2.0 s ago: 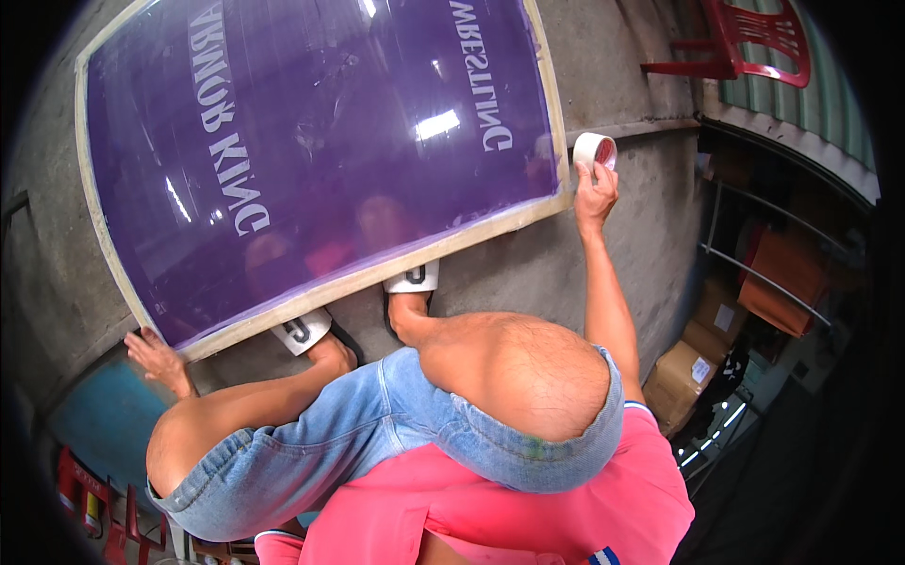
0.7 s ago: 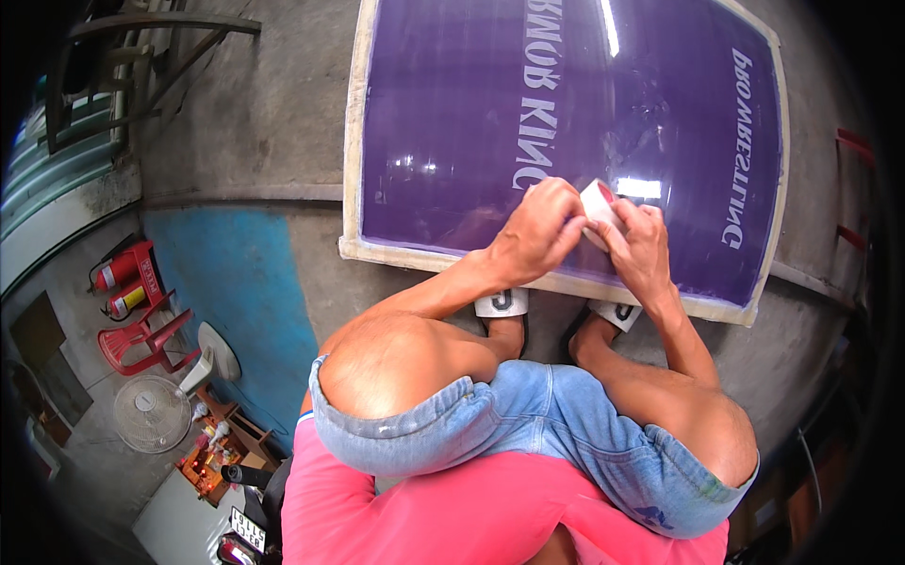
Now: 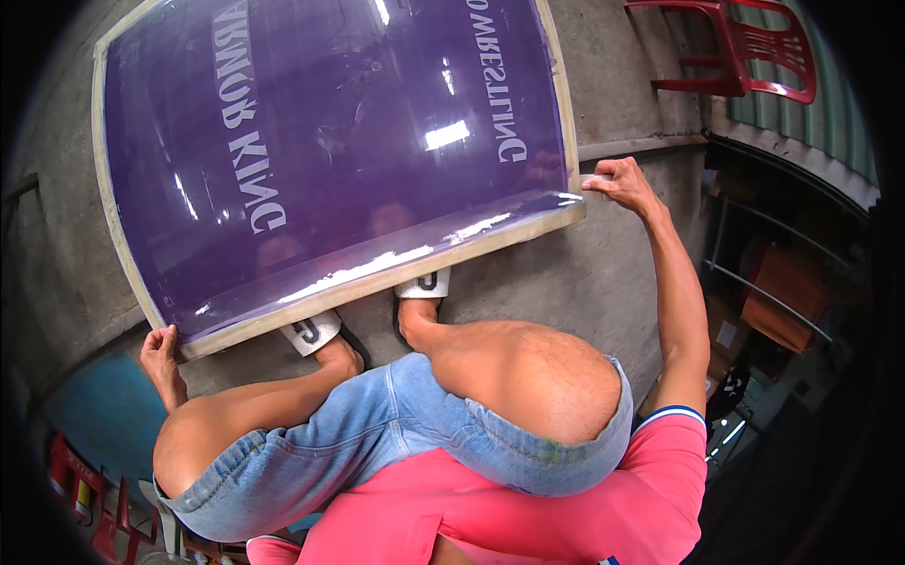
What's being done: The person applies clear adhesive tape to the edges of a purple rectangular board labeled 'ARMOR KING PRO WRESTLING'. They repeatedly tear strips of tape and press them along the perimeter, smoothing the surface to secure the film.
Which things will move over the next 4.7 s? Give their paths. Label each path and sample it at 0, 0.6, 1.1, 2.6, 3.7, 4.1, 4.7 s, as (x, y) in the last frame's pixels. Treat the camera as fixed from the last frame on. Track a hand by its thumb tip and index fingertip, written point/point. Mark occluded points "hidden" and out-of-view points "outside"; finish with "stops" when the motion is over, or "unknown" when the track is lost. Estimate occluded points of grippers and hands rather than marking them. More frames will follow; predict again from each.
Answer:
roll of clear tape: (591, 182) (599, 163) (706, 278) (406, 112) stops
strip of clear tape: (382, 263) (373, 247) (443, 445) (318, 484) (355, 265) (363, 267) (373, 265)
left hand: (169, 326)/(168, 335) (146, 340)/(147, 345) (83, 382)/(83, 383) (59, 336)/(60, 338) (174, 313)/(172, 324) (170, 315)/(168, 323) (182, 311)/(167, 325)
right hand: (586, 184)/(606, 181) (595, 166)/(608, 167) (663, 302)/(687, 295) (640, 513)/(650, 507) (564, 181)/(566, 186) (557, 182)/(560, 186) (555, 185)/(571, 190)

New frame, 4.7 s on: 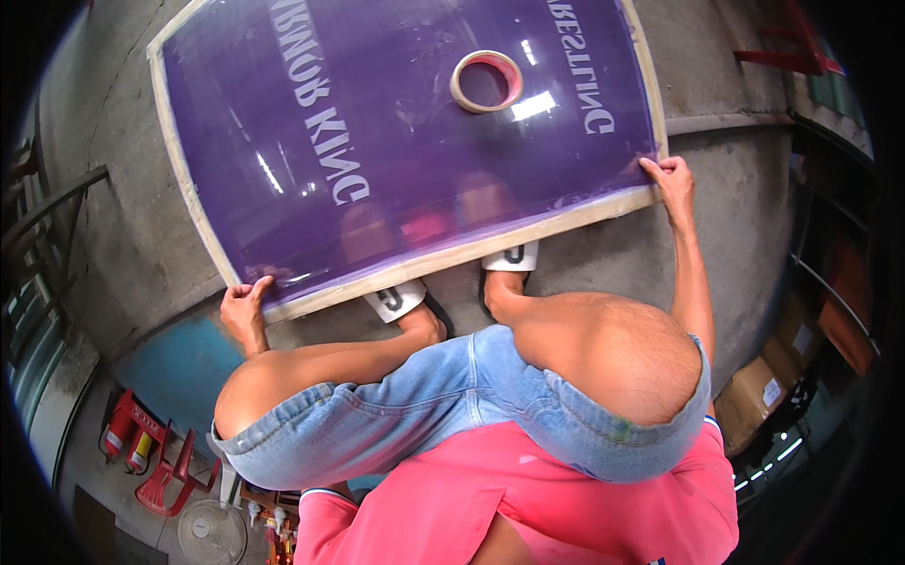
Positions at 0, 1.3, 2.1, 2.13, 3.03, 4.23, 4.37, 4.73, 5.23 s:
roll of clear tape: (486, 82) (485, 81) (441, 115) (439, 122) (582, 88) (681, 178) (680, 176) (779, 424) (794, 509)
strip of clear tape: hidden hidden hidden hidden (347, 145) (488, 240) (484, 226) (413, 448) (417, 484)
left hand: (265, 277)/(250, 291) (361, 264)/(323, 226) (420, 150)/(391, 113) (415, 153)/(391, 122) (175, 230)/(181, 228) (258, 306)/(260, 308) (229, 305)/(231, 303) (150, 320)/(153, 321) (148, 329)/(149, 329)
right hand: (645, 160)/(661, 167) (494, 131)/(494, 90) (461, 159)/(456, 148) (456, 169)/(452, 153) (565, 137)/(558, 118) (681, 181)/(683, 174) (682, 174)/(686, 170) (681, 411)/(727, 405) (684, 485)/(711, 461)

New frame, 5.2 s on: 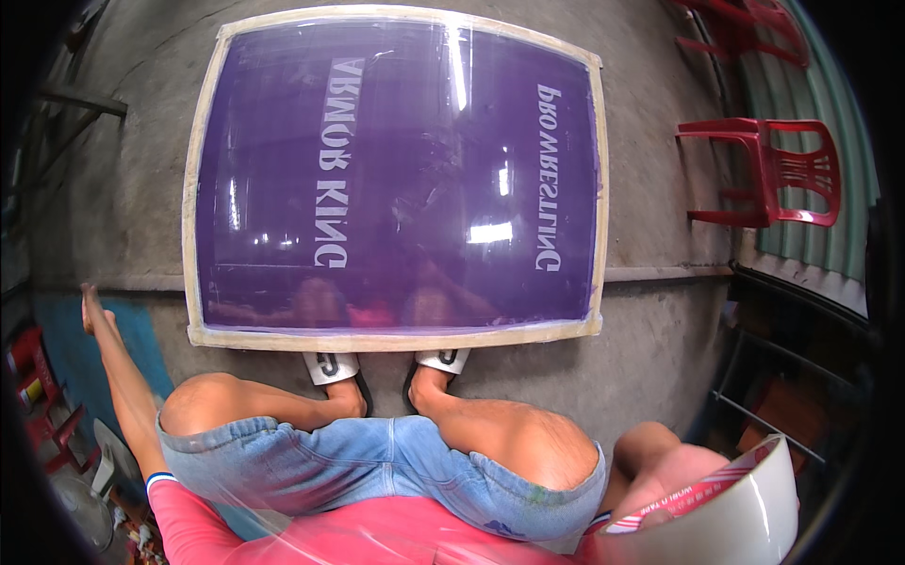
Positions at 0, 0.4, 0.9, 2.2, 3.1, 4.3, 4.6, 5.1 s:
roll of clear tape: (700, 511) (511, 207) (507, 208) (507, 208) (507, 208) (507, 208) (525, 216) (538, 326)
strip of clear tape: (318, 534) (250, 511) (265, 489) (397, 343) (408, 338) stops
left hand: (87, 282)/(87, 283) (75, 282)/(78, 283) (83, 254)/(85, 255) (209, 318)/(206, 324) (201, 313)/(197, 322) (205, 313)/(202, 321) stops
right hand: (592, 501)/(612, 486) (486, 225)/(498, 225) (586, 528)/(583, 551) (591, 322)/(592, 326) (566, 328)/(602, 308) (556, 267)/(578, 225) (535, 244)/(531, 232) (550, 352)/(546, 347)

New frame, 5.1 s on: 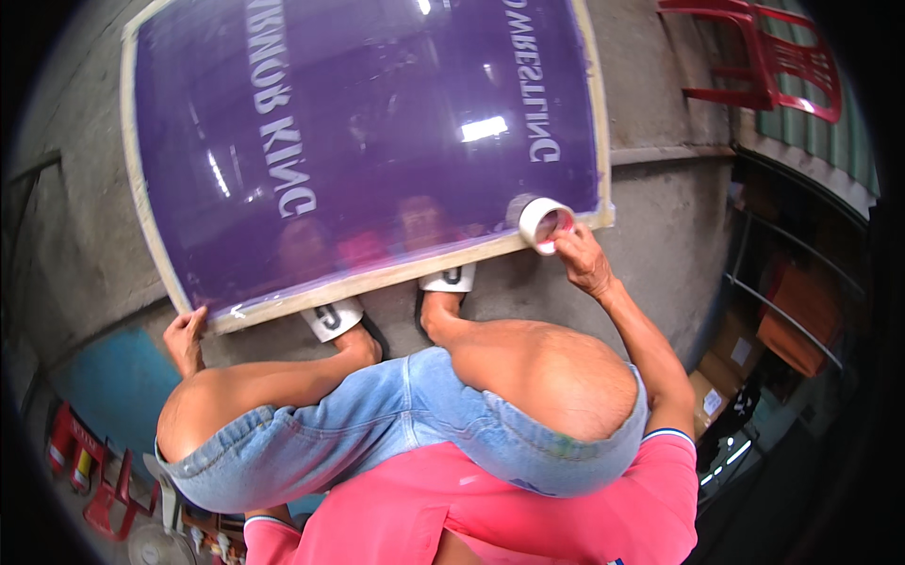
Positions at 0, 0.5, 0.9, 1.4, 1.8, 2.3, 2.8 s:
roll of clear tape: (544, 225) (315, 284) (259, 306) (237, 316) (255, 293) (646, 238) (330, 190)
left hand: (201, 307)/(201, 317) (212, 301)/(211, 308) (186, 292)/(176, 301) (167, 329)/(196, 319) (190, 293)/(167, 299) (220, 266)/(178, 270) (261, 221)/(270, 193)
right hand: (562, 251)/(557, 246) (357, 292)/(344, 294) (294, 309)/(285, 312) (270, 319)/(259, 321) (292, 299)/(277, 299) (644, 248)/(643, 247) (358, 223)/(357, 212)

